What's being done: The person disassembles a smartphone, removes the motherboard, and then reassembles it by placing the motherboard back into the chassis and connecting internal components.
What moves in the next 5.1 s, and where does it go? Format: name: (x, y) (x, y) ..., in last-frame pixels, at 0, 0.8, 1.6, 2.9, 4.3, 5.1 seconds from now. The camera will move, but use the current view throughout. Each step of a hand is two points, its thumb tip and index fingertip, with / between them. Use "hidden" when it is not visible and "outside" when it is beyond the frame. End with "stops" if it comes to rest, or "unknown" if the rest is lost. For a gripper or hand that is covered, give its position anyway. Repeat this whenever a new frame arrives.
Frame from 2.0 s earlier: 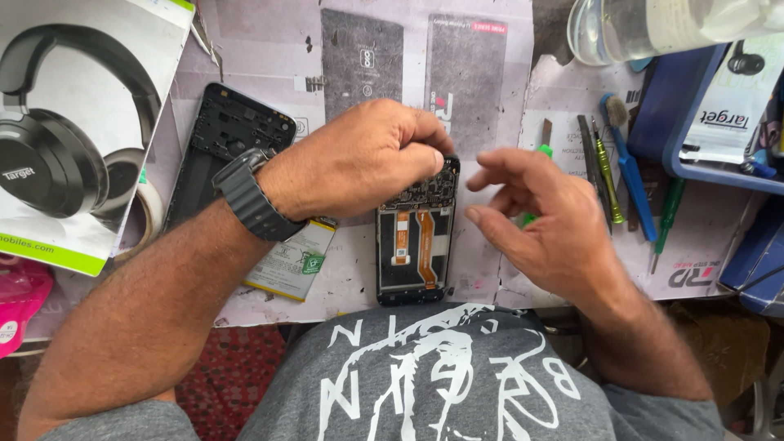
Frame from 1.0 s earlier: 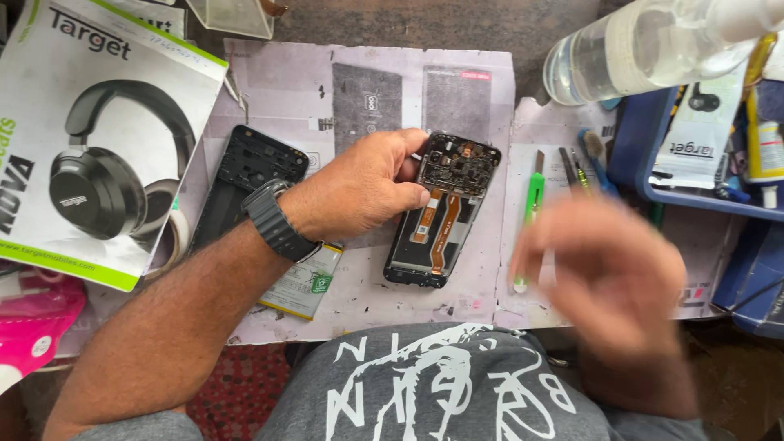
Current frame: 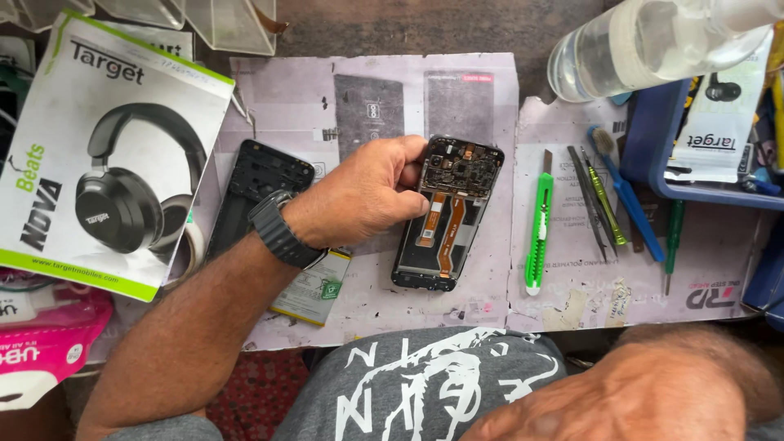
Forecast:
left hand: (425, 203)/(450, 180) (421, 204)/(440, 185) (420, 201)/(434, 185) (429, 204)/(430, 186) (418, 201)/(438, 176) (432, 194)/(427, 185)
right hand: outside (469, 211)/(483, 192) (450, 214)/(448, 194) (443, 202)/(459, 178) (452, 190)/(480, 120) (455, 193)/(468, 131)

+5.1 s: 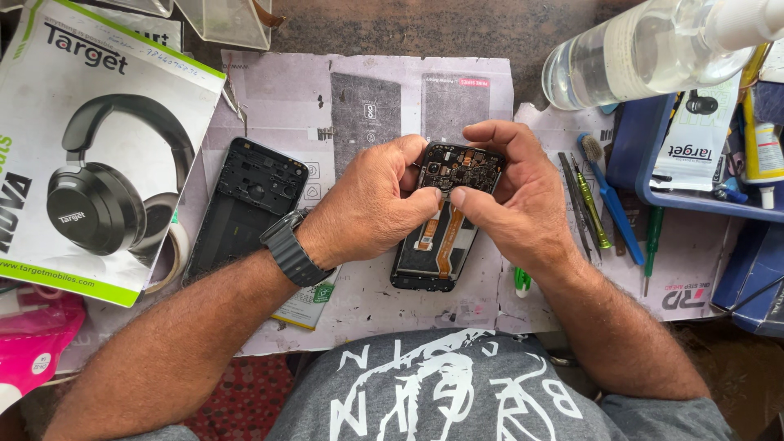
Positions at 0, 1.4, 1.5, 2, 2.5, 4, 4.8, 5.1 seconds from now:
opened smartphone chassis with motherboard and orange flex cables: (443, 216) (441, 229) (441, 229) (441, 223) (435, 211) (428, 210) stops
left hand: (433, 196)/(427, 186) (448, 198)/(441, 187) (444, 197)/(437, 188) (440, 191)/(434, 183) (414, 183)/(414, 181) (428, 185)/(422, 176) stops
right hand: (455, 195)/(470, 133) (453, 191)/(470, 126) (452, 188)/(470, 124) (455, 185)/(473, 120) (443, 191)/(457, 128) (437, 185)/(446, 135) stops

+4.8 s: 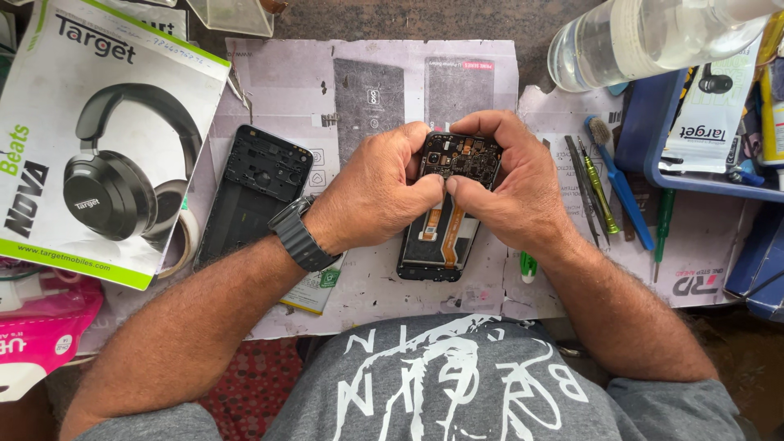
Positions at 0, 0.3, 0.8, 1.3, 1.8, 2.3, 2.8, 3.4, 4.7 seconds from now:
left hand: (439, 181)/(433, 172) (441, 181)/(433, 173) (431, 191)/(433, 170) (436, 195)/(436, 154) (427, 188)/(432, 157) (433, 198)/(430, 152) (428, 185)/(426, 159) (429, 175)/(424, 163) (434, 189)/(438, 149)
right hand: (450, 183)/(457, 133) (449, 182)/(457, 133) (450, 189)/(456, 134) (445, 197)/(460, 115) (438, 200)/(459, 122) (443, 193)/(462, 123) (455, 172)/(462, 126) (447, 179)/(460, 131) (465, 193)/(452, 126)

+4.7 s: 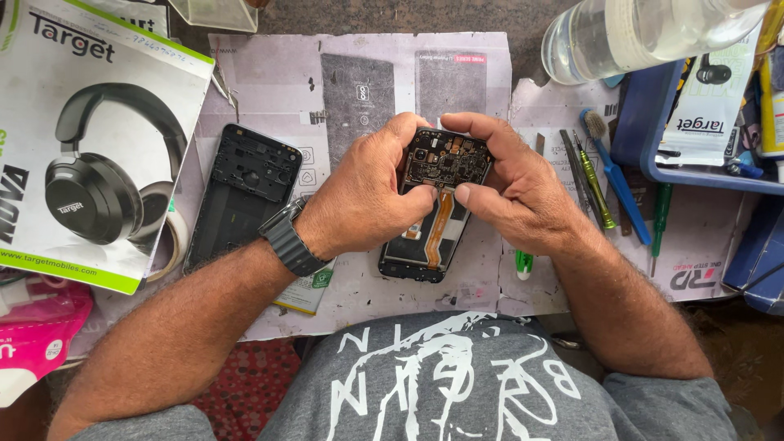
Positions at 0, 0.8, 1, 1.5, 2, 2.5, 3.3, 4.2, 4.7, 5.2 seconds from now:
left hand: (429, 189)/(432, 147) (440, 184)/(424, 160) (440, 185)/(421, 163) (440, 185)/(422, 161) (441, 186)/(424, 159) (443, 187)/(425, 159) (447, 189)/(428, 158) (424, 192)/(431, 144) (422, 179)/(428, 137) (424, 182)/(431, 144)
right hand: (461, 193)/(447, 123) (459, 187)/(444, 130) (457, 188)/(444, 131) (457, 189)/(440, 132) (452, 190)/(441, 133) (454, 195)/(444, 134) (452, 195)/(441, 137) (451, 199)/(440, 138) (444, 206)/(455, 103) (453, 187)/(446, 126)

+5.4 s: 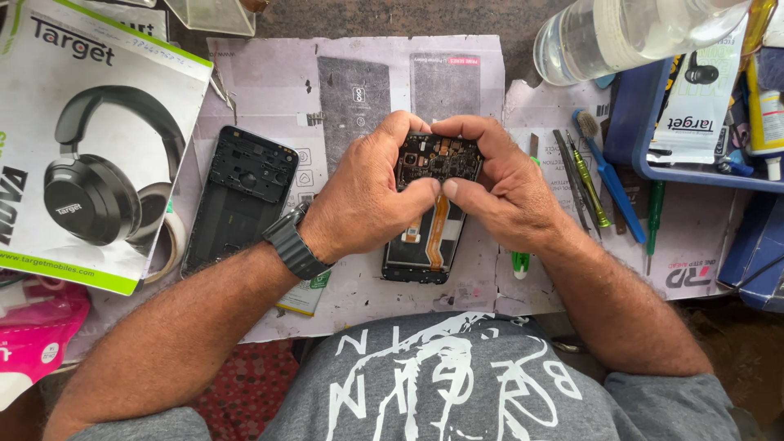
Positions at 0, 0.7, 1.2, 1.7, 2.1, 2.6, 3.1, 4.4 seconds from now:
left hand: (429, 182)/(426, 144) (438, 183)/(428, 144) (432, 187)/(426, 145) (415, 179)/(429, 135) (411, 177)/(431, 137) (425, 181)/(432, 133) (432, 188)/(437, 146) (420, 187)/(429, 157)
right hand: (450, 189)/(439, 131) (451, 192)/(437, 132) (453, 197)/(436, 134) (450, 194)/(443, 129) (423, 194)/(443, 130) (451, 192)/(444, 125) (477, 184)/(464, 132) (463, 189)/(463, 131)

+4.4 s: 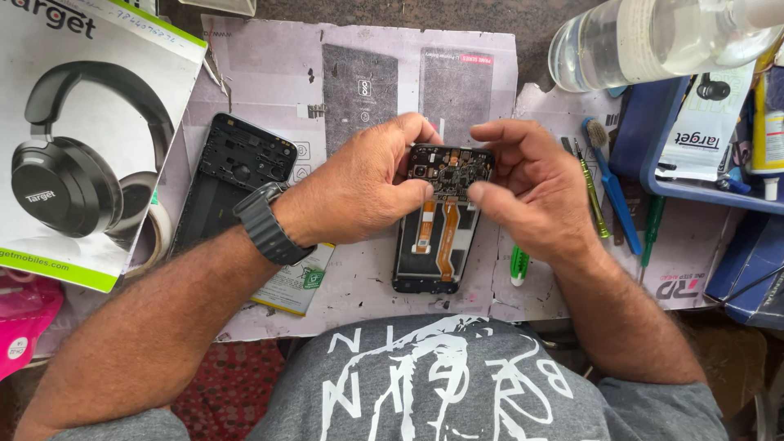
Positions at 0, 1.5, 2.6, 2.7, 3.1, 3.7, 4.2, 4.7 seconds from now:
opened smartphone chassis with motherboard and orange flex cables: (439, 219) (440, 221) (441, 171) (446, 169) (458, 173) (457, 166) (439, 208) (432, 218)
left hand: (426, 188)/(436, 157) (438, 195)/(439, 162) (434, 135)/(435, 109) (437, 142)/(438, 114) (449, 205)/(432, 60) (441, 151)/(425, 136) (459, 176)/(452, 124) (438, 171)/(449, 148)
right hand: (470, 192)/(474, 132) (454, 202)/(458, 145) (450, 197)/(508, 75) (459, 174)/(498, 82) (478, 154)/(468, 134) (473, 170)/(473, 136) (467, 192)/(457, 170) (470, 206)/(474, 138)

